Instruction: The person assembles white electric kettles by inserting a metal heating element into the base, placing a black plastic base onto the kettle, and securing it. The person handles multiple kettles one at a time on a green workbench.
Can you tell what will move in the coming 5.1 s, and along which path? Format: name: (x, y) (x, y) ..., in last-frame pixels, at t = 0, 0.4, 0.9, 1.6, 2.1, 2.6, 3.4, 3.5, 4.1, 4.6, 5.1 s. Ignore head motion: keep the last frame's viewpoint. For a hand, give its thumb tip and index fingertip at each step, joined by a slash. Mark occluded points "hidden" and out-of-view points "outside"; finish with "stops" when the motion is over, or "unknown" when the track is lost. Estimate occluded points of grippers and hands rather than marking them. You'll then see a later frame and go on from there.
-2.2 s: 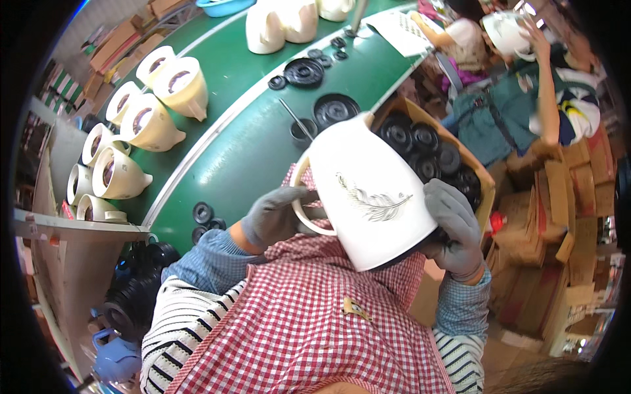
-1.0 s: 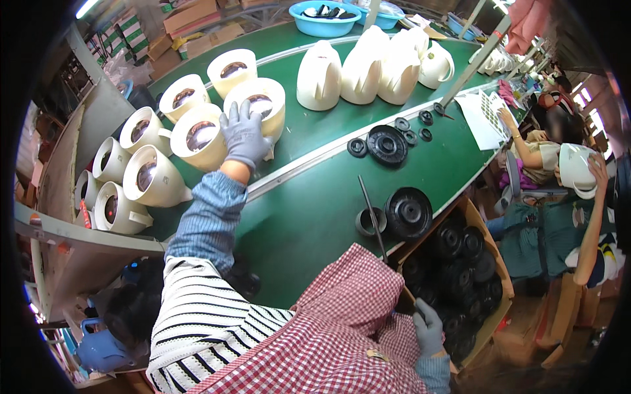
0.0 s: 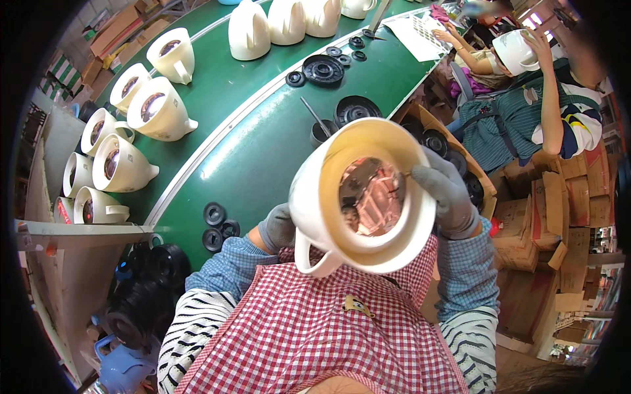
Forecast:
white kettle with feather print: (362, 195) (310, 202) (279, 197) (289, 197) (325, 216) (353, 235) (363, 235) (362, 229) (373, 225) (373, 245) (388, 255)
round black plastic base: (356, 111) (356, 111) (356, 125) (376, 290) (433, 238) (411, 245) (424, 250) (426, 245) (432, 244) (426, 266) hidden
left hand: (309, 217)/(332, 204) (296, 196)/(321, 189) (274, 181)/(298, 175) (257, 181)/(286, 173) (300, 193)/(331, 195) (316, 193)/(347, 200) (314, 185)/(346, 196) (298, 172)/(344, 190) (311, 164)/(352, 186) (330, 185)/(361, 202) (362, 212)/(371, 217)
right hand: (419, 169)/(391, 147) (342, 164)/(320, 152) (375, 116)/(380, 118) (393, 308)/(352, 266) (447, 279)/(445, 196) (403, 286)/(419, 213) (407, 288)/(435, 220) (419, 272)/(436, 205) (423, 278)/(441, 215) (421, 295)/(440, 226) (441, 292)/(446, 240)

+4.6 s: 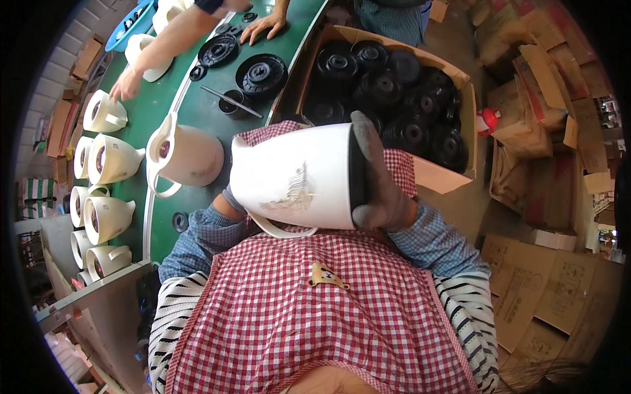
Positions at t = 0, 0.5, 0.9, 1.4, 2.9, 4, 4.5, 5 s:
white kettle with feather print: (296, 177) (324, 180) (331, 159) (349, 177) (337, 131) (339, 171) stops
round black plastic base: (358, 175) hidden hidden hidden hidden (344, 136) stops
metal socket wrench with bar handle: (234, 102) (234, 102) (234, 102) (234, 102) (234, 102) (234, 108) (347, 112) (345, 145)
left hand: (249, 141)/(286, 142) (279, 150)/(298, 150) (319, 144)/(311, 122) (334, 215)/(345, 161) (302, 173)/(315, 163) (245, 110)/(241, 103) (312, 94)/(329, 51) (319, 142)/(322, 133)
right hand: (360, 213)/(354, 123) (399, 202)/(385, 137) (414, 127)/(392, 103) (366, 186)/(369, 133) (399, 203)/(421, 149) (355, 120)/(350, 89) (384, 112)/(374, 100) (369, 139)/(355, 125)

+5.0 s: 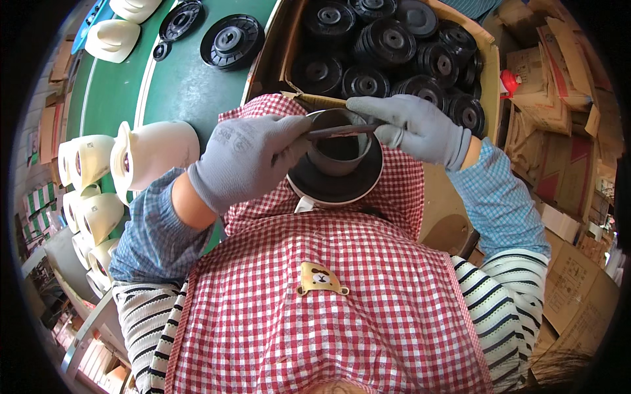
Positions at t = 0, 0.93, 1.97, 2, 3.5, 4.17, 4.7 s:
white kettle with feather print: (335, 175) (335, 175) (335, 175) (335, 175) (92, 86) (96, 70) (96, 70)
round black plastic base: (335, 169) (321, 143) (332, 140) (334, 139) hidden hidden hidden
metal socket wrench with bar handle: (339, 141) (313, 117) (337, 113) (339, 114) (365, 81) (348, 85) (341, 115)
left hand: (302, 145)/(306, 127) (376, 238)/(365, 213) (328, 81)/(328, 69) (332, 74)/(329, 65) (107, 101)/(103, 104) (112, 89)/(119, 90) (170, 183)/(179, 165)
right hand: (371, 137)/(353, 110) (354, 96)/(309, 66) (373, 153)/(372, 103) (374, 153)/(372, 105) (399, 106)/(392, 102) (387, 110)/(381, 104) (387, 140)/(380, 119)

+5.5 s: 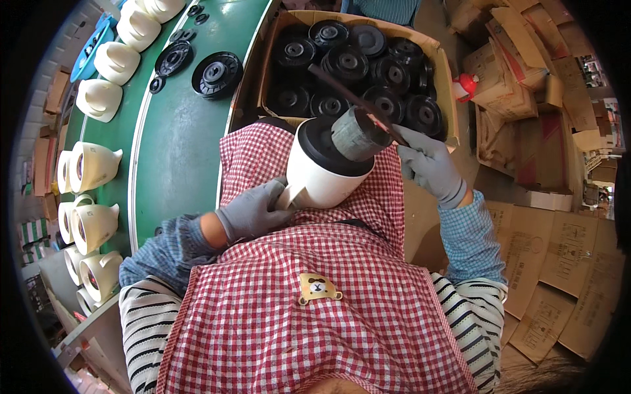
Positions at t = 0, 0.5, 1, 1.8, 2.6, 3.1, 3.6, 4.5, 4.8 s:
white kettle with feather print: (327, 167) (323, 152) (323, 152) (323, 152) (105, 65) (122, 79) (124, 72) stops
white kettle with feather print: hidden hidden (163, 126) (163, 126) (163, 126) (163, 126) (163, 126) (325, 168) (321, 167)
metal socket wrench with bar handle: (361, 132) (342, 125) (334, 125) (356, 104) (354, 111) (346, 115) (343, 114) (362, 125) (339, 123)
left hand: (288, 212)/(292, 186) (303, 97)/(307, 88) (301, 108)/(294, 111) (267, 98)/(286, 70) (99, 94)/(101, 91) (120, 86)/(116, 94) (144, 142)/(169, 155) (281, 207)/(280, 189) (300, 90)/(312, 75)
right hand: (398, 149)/(388, 126) (380, 128)/(360, 115) (362, 133)/(343, 117) (381, 120)/(374, 124) (366, 127)/(365, 142) (359, 128)/(357, 138) (359, 127)/(353, 137) (395, 140)/(386, 129) (370, 129)/(365, 136)

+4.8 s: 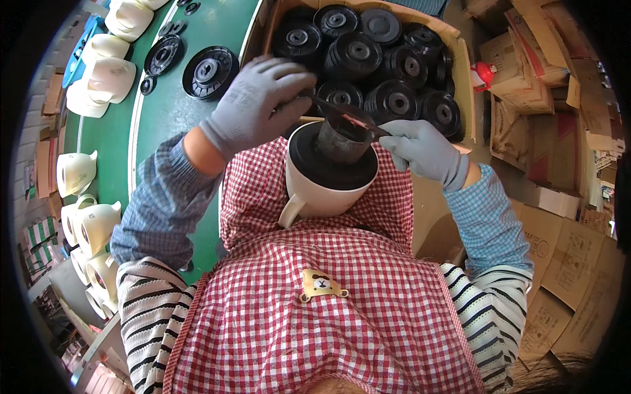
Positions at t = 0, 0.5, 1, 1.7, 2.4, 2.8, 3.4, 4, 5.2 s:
white kettle with feather print: (328, 175) (328, 175) (328, 175) (328, 175) (303, 160) (101, 141) (93, 113) (92, 105) (92, 105)
white kettle with feather print: (76, 173) (76, 173) (76, 173) (76, 173) (76, 173) (76, 173) (76, 173) (75, 164) (237, 167)
metal socket wrench with bar handle: (346, 135) (335, 137) (327, 140) (334, 135) (398, 90) (390, 112) (329, 106) (200, 171) (172, 194)
left hand: (299, 98)/(313, 79) (306, 102)/(297, 107) (323, 73)/(329, 68) (299, 198)/(295, 193) (266, 184)/(275, 173) (110, 158)/(111, 153) (106, 108)/(106, 116) (78, 164)/(72, 162) (227, 193)/(239, 169)
right hand: (381, 141)/(376, 146) (359, 169)/(367, 118) (366, 95)/(304, 103) (348, 110)/(338, 110) (412, 105)/(407, 87) (410, 117)/(399, 110) (341, 96)/(335, 105) (209, 169)/(208, 148) (230, 175)/(212, 116)

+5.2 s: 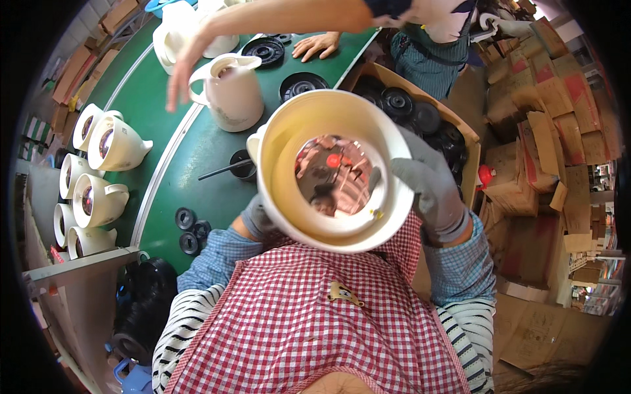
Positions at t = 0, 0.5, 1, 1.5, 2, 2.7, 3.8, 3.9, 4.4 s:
white kettle with feather print: (333, 170) (238, 198) (231, 195) (249, 181) (284, 185) (322, 203) (324, 210) (331, 202) (331, 189)
round black plastic base: (303, 87) (303, 87) (311, 97) (351, 248) (415, 198) (382, 205) (387, 222) (396, 212) (391, 195)
left hand: (295, 190)/(307, 176) (234, 176)/(242, 160) (216, 178)/(223, 162) (216, 176)/(221, 157) (273, 189)/(283, 170) (321, 211)/(330, 193) (286, 185)/(304, 165) (291, 188)/(308, 164) (292, 175)/(307, 157)
right hand: (394, 165)/(367, 130) (282, 164)/(270, 138) (329, 81)/(333, 83) (371, 255)/(328, 220) (442, 223)/(408, 155) (379, 253)/(386, 175) (393, 241)/(395, 164) (393, 228)/(384, 162) (376, 189)/(382, 154)

